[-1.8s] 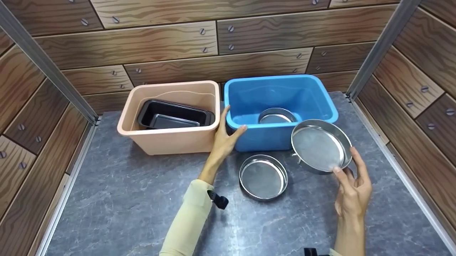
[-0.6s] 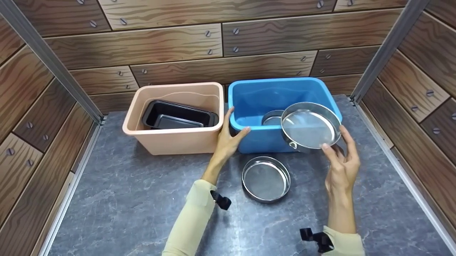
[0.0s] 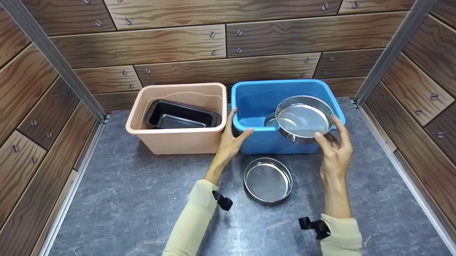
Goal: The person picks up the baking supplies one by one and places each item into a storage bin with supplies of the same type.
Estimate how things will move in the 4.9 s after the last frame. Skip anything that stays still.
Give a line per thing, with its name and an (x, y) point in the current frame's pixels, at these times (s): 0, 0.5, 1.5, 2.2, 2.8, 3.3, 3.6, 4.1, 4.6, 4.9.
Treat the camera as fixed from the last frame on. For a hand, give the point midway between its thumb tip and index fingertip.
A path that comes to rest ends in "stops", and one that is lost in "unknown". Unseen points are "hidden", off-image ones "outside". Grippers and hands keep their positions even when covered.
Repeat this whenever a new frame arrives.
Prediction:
round metal sieve: (304, 119) (297, 114) (288, 110) (288, 114) (286, 119) stops
right hand: (328, 128) (320, 123) (307, 112) (299, 118) (302, 118) (302, 120) (304, 123) (306, 130) (310, 138) (311, 143)

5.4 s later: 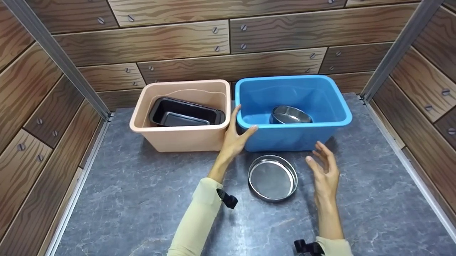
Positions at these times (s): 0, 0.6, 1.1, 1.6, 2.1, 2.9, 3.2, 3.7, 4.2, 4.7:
round metal sieve: (273, 178) (273, 178) (272, 178) (274, 177) (277, 173) (275, 167) (276, 165) (279, 161) (281, 153) (284, 145)
right hand: (317, 152) (307, 165) (292, 173) (291, 173) (295, 173) (295, 170) (298, 169) (303, 166) (307, 157) (311, 150)

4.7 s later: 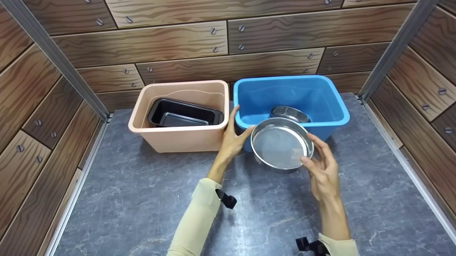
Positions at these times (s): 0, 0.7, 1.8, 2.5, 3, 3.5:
round metal sieve: (282, 144) (294, 125) (302, 109) (296, 107) stops
right hand: (309, 149) (321, 134) (322, 118) (313, 109) (311, 109) (305, 110)

